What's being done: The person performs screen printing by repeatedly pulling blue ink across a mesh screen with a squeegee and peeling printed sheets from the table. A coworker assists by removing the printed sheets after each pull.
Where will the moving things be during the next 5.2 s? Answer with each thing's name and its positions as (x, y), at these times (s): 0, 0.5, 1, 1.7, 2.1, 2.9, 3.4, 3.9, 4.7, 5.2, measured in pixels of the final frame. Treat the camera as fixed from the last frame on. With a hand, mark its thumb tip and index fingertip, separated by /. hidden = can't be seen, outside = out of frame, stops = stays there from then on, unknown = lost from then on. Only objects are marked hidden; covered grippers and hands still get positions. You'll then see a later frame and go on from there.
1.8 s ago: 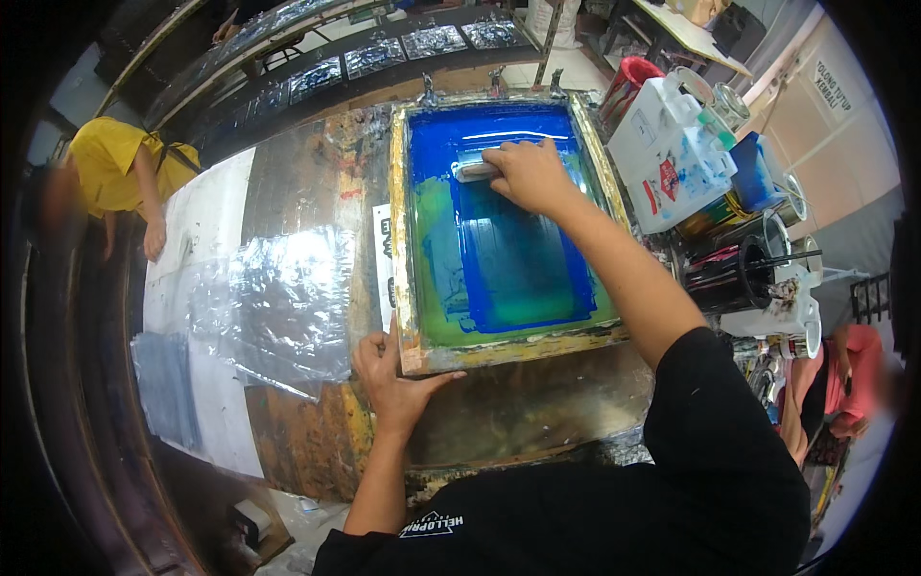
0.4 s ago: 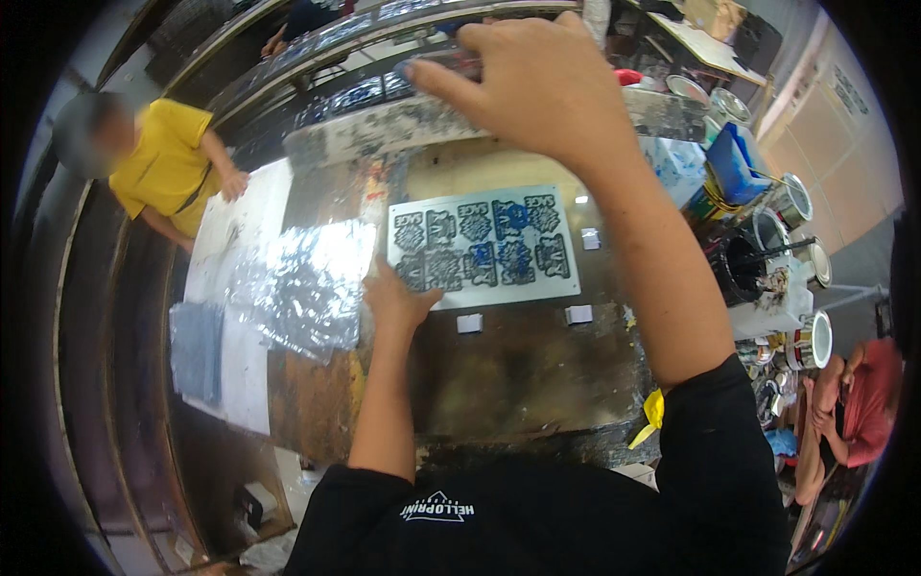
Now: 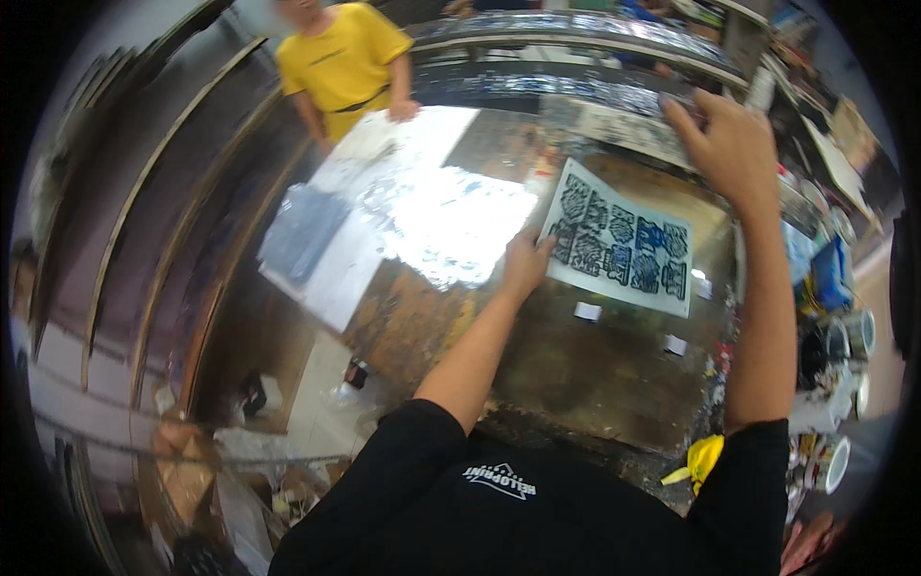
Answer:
wooden screen frame with blue ink: (662, 141) (658, 143) (655, 145) (659, 143) (675, 137) (699, 149) (690, 156) (692, 150) (693, 146) (688, 141)
white sheet with black designs: (619, 242) (262, 435) outside hidden hidden hidden hidden hidden hidden hidden
clear plastic sheet: (458, 223) (458, 223) (458, 223) (464, 228) (490, 223) (648, 270) (646, 270) (643, 273) (641, 272) (634, 271)
left hand: (555, 240)/(543, 240) (245, 498)/(251, 498) outside (453, 288)/(445, 263) (519, 262)/(514, 252) (657, 389)/(669, 321) (658, 390)/(668, 325) (677, 277)/(674, 242) (682, 258)/(672, 241) (675, 265)/(678, 239)

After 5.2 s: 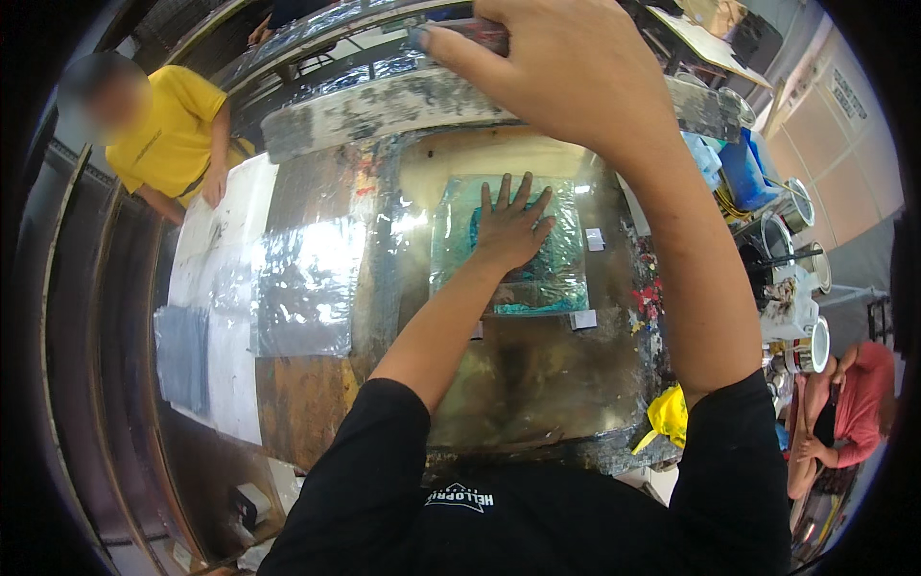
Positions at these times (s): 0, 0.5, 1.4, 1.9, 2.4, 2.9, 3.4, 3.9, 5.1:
wooden squeegee: (486, 37) (486, 35) (472, 1) hidden hidden hidden (468, 17) hidden hidden
wooden screen frame with blue ink: (497, 104) (503, 96) (503, 77) (499, 73) (497, 83) (502, 90) (517, 92) (507, 88) (484, 90)
clear plastic sheet: (508, 245) (510, 244) (419, 196) (473, 264) (497, 255) (500, 254) (512, 238) (519, 241) (513, 250)
left hand: (552, 220)/(544, 189) (545, 223)/(521, 168) (365, 211)/(376, 192) (487, 315)/(493, 291) (535, 319)/(529, 286) (538, 301)/(535, 248) (562, 293)/(544, 228) (574, 309)/(556, 252) (563, 362)/(549, 321)
right hand: (427, 40)/(512, 59) (442, 36)/(522, 53) (434, 8)/(498, 20) outside/(507, 17) (443, 2)/(516, 20) (439, 7)/(514, 24) (439, 21)/(516, 39) (435, 12)/(515, 29) (432, 17)/(526, 46)

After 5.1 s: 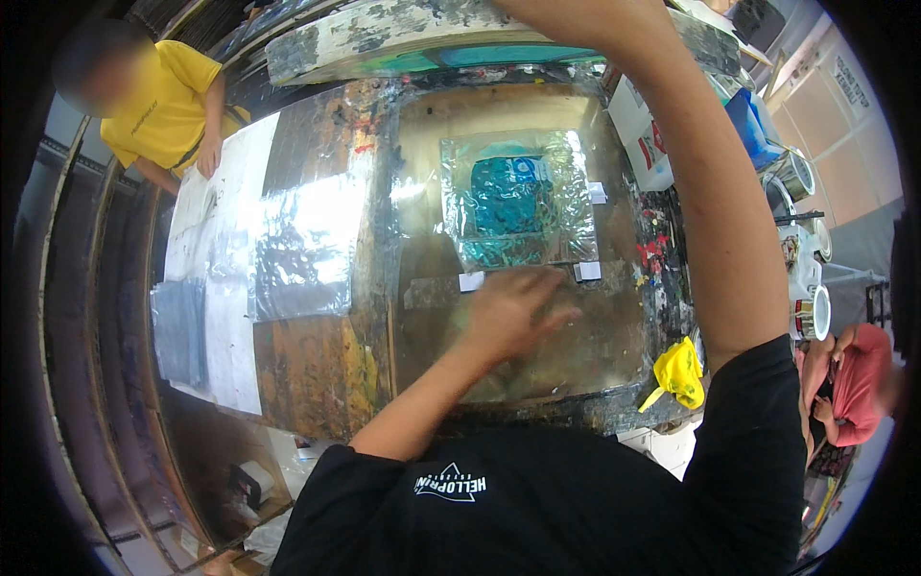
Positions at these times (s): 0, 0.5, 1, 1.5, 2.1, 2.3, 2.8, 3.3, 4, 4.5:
wooden squeegee: hidden (504, 132) (516, 166) (504, 120) (520, 246) (523, 261) (515, 248) (501, 145) (493, 100) (498, 116)
wooden screen frame with blue ink: (489, 32) (511, 140) (507, 176) (502, 178) (513, 177) (513, 181) (506, 182) (506, 184) (510, 178) (503, 177)
left hand: (568, 315)/(553, 273) (411, 210)/(380, 183) (463, 312)/(390, 257) (464, 316)/(394, 258) (462, 310)/(394, 253) (460, 309)/(396, 253) (457, 319)/(417, 281) (454, 322)/(409, 283) (447, 312)/(388, 267) (438, 306)/(388, 264)
right hand: outside (491, 142)/(513, 76) (537, 183)/(525, 169) (508, 136)/(500, 119) (527, 264)/(518, 239) (532, 280)/(519, 252) (524, 269)/(510, 238) (504, 158)/(500, 143) (506, 104)/(489, 90) (506, 128)/(499, 112)

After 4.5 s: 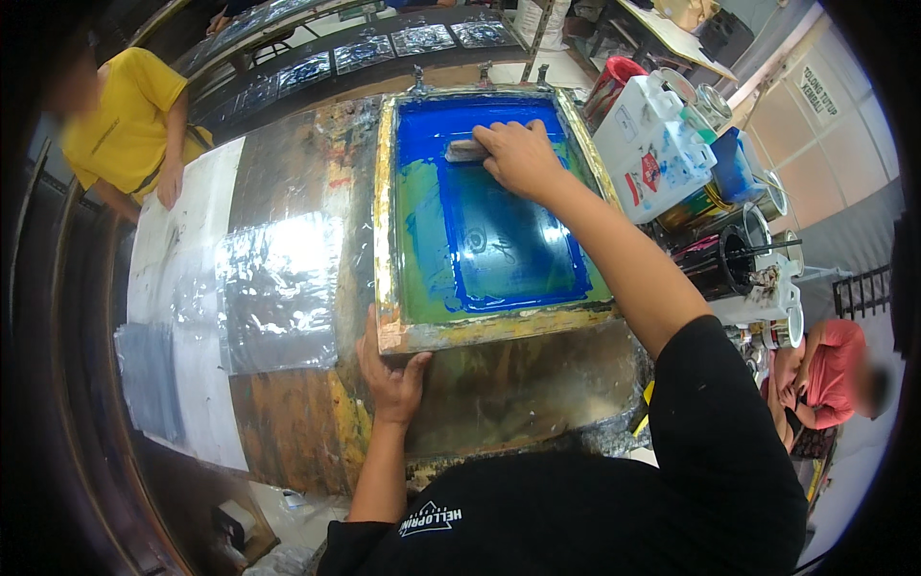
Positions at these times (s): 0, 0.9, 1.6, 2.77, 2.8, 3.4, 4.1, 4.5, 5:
wooden squeegee: (482, 148) (520, 149) (503, 23) (545, 39) (546, 38) (529, 39) (520, 26) (509, 68) (514, 307)
wooden screen frame with blue ink: (492, 216) (520, 175) (551, 107) (492, 95) (493, 94) (514, 105) (558, 110) (536, 136) (496, 217)
clear plastic sheet: hidden (535, 289) (523, 235) (125, 312) (125, 312) (125, 312) (125, 312) (125, 312) hidden
clear plastic sheet: hidden (279, 296) (279, 296) (271, 305) (270, 304) (338, 277) (512, 241) (549, 261) hidden
left hand: (430, 354)/(372, 311) (365, 252)/(306, 213) (417, 265)/(406, 260) (327, 336)/(300, 307) (327, 335)/(300, 307) (417, 311)/(383, 270) (588, 348)/(564, 271) (405, 241)/(373, 213) (435, 349)/(393, 317)
right hand: (490, 161)/(483, 143) (476, 166)/(539, 138) (464, 22)/(539, 52) (496, 35)/(561, 42) (496, 35)/(561, 41) (473, 50)/(537, 41) (486, 27)/(568, 74) (470, 84)/(533, 80) (529, 322)/(520, 304)

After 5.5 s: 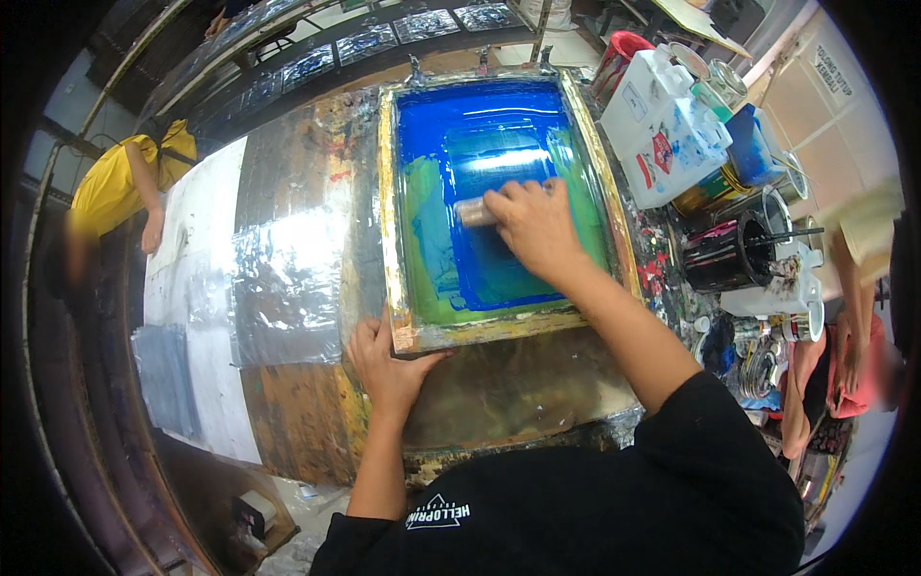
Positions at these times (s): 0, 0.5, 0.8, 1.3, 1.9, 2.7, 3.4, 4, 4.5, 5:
wooden squeegee: (497, 209) (476, 119) (488, 161) (512, 277) (483, 2) (517, 25) (500, 28) outside (484, 89) (519, 300)
wooden screen frame with blue ink: (498, 206) (499, 204) (503, 203) (519, 201) (536, 89) (480, 98) (501, 106) (553, 90) (534, 144) (502, 206)
clear plastic sheet: hidden hidden hidden hidden (544, 242) (132, 285) (132, 285) (132, 285) (132, 285) hidden
clear plastic sheet: (288, 291) (288, 291) (288, 291) (288, 291) (288, 291) (288, 291) (340, 267) (517, 234) (537, 250) (537, 250)
left hand: (446, 352)/(400, 318) (447, 351)/(376, 303) (442, 346)/(375, 301) (409, 313)/(363, 274) (453, 298)/(424, 286) (259, 290)/(233, 270) (406, 290)/(374, 258) (588, 327)/(552, 249) (365, 251)/(289, 203) (448, 344)/(397, 308)
right hand: (503, 221)/(493, 203) (484, 127)/(471, 108) (495, 175)/(485, 154) (488, 297)/(525, 250) (442, 9)/(535, 36) (459, 30)/(538, 23) (440, 42)/(520, 33) (438, 18)/(541, 37) (448, 110)/(517, 79) (527, 317)/(521, 294)

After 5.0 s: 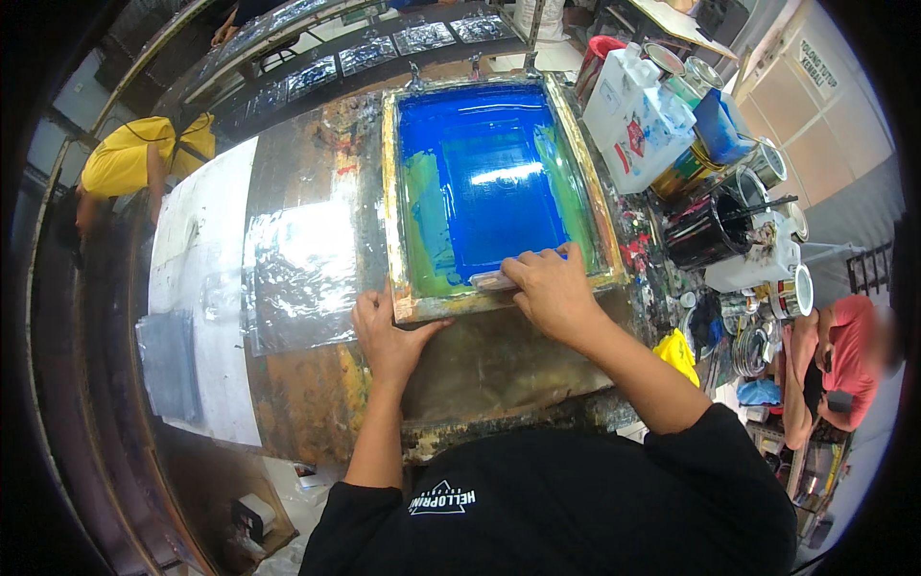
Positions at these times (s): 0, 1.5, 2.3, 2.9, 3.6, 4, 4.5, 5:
wooden squeegee: (511, 278) (482, 159) (475, 51) (473, 9) (467, 15) (477, 12) (494, 11) (494, 12)
wooden screen frame with blue ink: (494, 194) (492, 187) (505, 110) (507, 72) (505, 76) (496, 74) (455, 72) (449, 68)
clear plastic sheet: (520, 213) (520, 213) (520, 213) (520, 213) (513, 205) (383, 226) (265, 233) (255, 239)
left hand: (445, 324)/(397, 290) (445, 323)/(376, 278) (429, 235)/(351, 206) (447, 293)/(408, 275) (433, 255)/(423, 250) (290, 256)/(282, 249) (203, 260)/(198, 257) (355, 311)/(320, 282)
right hand: (518, 294)/(513, 272) (492, 170)/(485, 154) (430, 64)/(499, 60) (437, 11)/(509, 39) (430, 17)/(513, 39) (429, 18)/(513, 37) (448, 12)/(515, 15) (446, 16)/(518, 23)

